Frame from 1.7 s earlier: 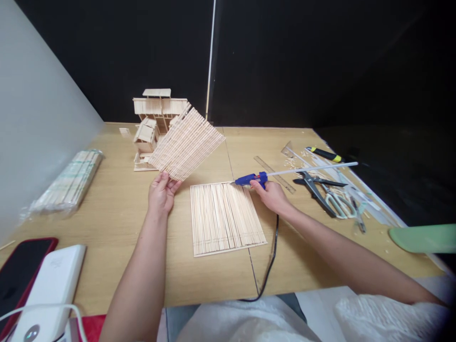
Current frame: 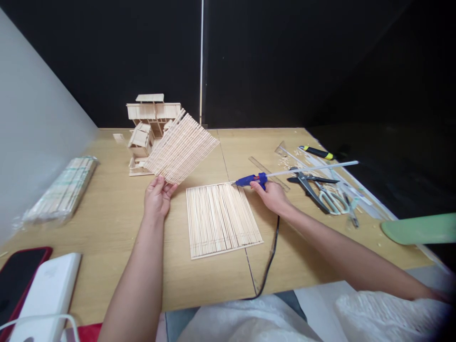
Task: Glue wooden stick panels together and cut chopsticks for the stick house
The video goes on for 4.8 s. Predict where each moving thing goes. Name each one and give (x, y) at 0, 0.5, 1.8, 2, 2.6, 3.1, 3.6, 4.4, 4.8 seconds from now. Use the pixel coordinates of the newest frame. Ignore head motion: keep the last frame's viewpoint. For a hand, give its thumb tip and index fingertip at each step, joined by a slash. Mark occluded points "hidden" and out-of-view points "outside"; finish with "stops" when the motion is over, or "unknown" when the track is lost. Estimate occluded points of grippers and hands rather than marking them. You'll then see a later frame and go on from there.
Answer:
narrow rectangular wooden stick panel: (181, 149) (181, 150) (181, 150) (181, 150) (182, 150) (190, 152) (212, 169) (215, 173) (216, 175)
blue hot glue gun: (253, 181) (254, 179) (257, 180) (258, 180) (259, 180) (275, 179) (282, 189) stops
left hand: (163, 173)/(164, 176) (163, 174)/(164, 176) (163, 174)/(163, 177) (164, 173)/(164, 176) (164, 173)/(164, 177) (171, 176)/(169, 178) (188, 180)/(187, 179) stops
right hand: (251, 182)/(255, 192) (252, 181)/(255, 191) (256, 181)/(259, 192) (257, 181)/(261, 192) (258, 181)/(261, 192) (274, 178)/(275, 195) (280, 193)/(289, 205) (239, 176)/(243, 181) (238, 177)/(243, 182)

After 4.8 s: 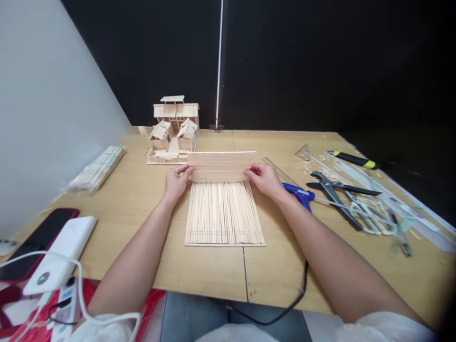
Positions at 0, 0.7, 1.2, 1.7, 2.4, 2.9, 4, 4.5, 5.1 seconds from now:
left hand: (195, 168)/(193, 166) (195, 168)/(193, 166) (196, 168)/(193, 166) (196, 168)/(194, 166) (197, 168)/(193, 166) (197, 168)/(194, 166) (201, 178)/(198, 172) (198, 177)/(197, 172) (198, 180)/(196, 172)

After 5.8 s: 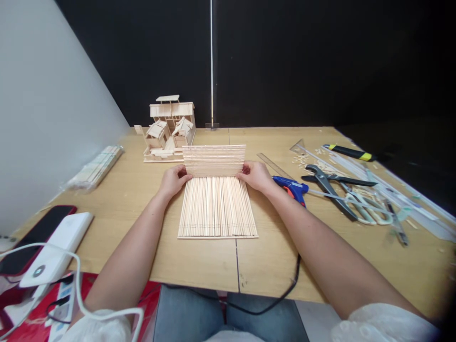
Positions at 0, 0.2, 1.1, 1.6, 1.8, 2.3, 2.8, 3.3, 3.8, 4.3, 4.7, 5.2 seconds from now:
narrow rectangular wooden stick panel: (214, 161) (214, 161) (215, 163) (215, 162) (215, 164) (215, 185) stops

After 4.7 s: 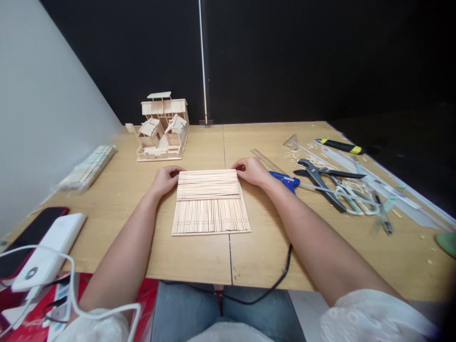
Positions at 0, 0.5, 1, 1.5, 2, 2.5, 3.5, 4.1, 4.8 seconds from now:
narrow rectangular wooden stick panel: (208, 184) (208, 184) (208, 184) (210, 168) (209, 162) (209, 163) (209, 160) (205, 159) (201, 159)
large square wooden stick panel: (210, 214) (210, 214) (210, 214) (210, 214) (210, 214) (210, 214) (210, 214) (204, 210) (201, 216)
blue hot glue gun: (286, 181) (286, 181) (286, 181) (286, 181) (286, 181) (286, 181) (286, 181) (280, 186) (208, 197)
left hand: (184, 176)/(185, 174) (182, 175)/(186, 173) (185, 185)/(187, 171) (186, 168)/(188, 171) (185, 166)/(188, 171) (184, 170)/(183, 173) (183, 170)/(182, 174) (182, 172)/(182, 176) (182, 175)/(182, 179)
right hand: (237, 172)/(231, 172) (237, 172)/(231, 172) (237, 171)/(230, 172) (234, 172)/(232, 174) (229, 166)/(228, 165) (227, 165)/(228, 164) (238, 162)/(238, 155) (279, 193)/(294, 200) (223, 207)/(224, 200)

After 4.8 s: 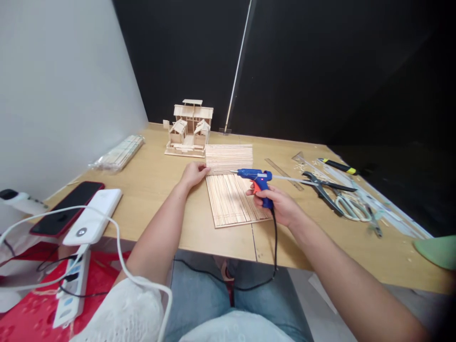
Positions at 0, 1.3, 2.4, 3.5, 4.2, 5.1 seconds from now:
blue hot glue gun: (257, 179) (222, 174) (219, 180) stops
right hand: (257, 193)/(256, 190) (224, 181)/(226, 182) (221, 185)/(222, 183) (222, 185)/(223, 183) (221, 184)/(221, 181) (223, 184)/(224, 183)

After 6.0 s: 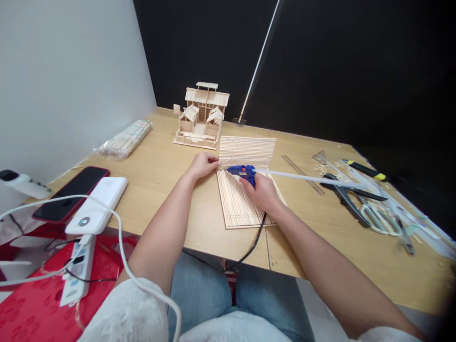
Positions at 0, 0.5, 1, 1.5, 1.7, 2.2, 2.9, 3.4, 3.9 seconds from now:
blue hot glue gun: (243, 172) (242, 171) (244, 171) (243, 171) (247, 170) (292, 159) (291, 172) (290, 171) (284, 172)
right hand: (241, 179)/(242, 178) (240, 178)/(241, 176) (242, 178)/(244, 175) (242, 178)/(242, 176) (244, 177)/(245, 175) (284, 168)/(283, 170) (286, 176)/(286, 186) (286, 173)/(284, 185) (281, 174)/(280, 181)

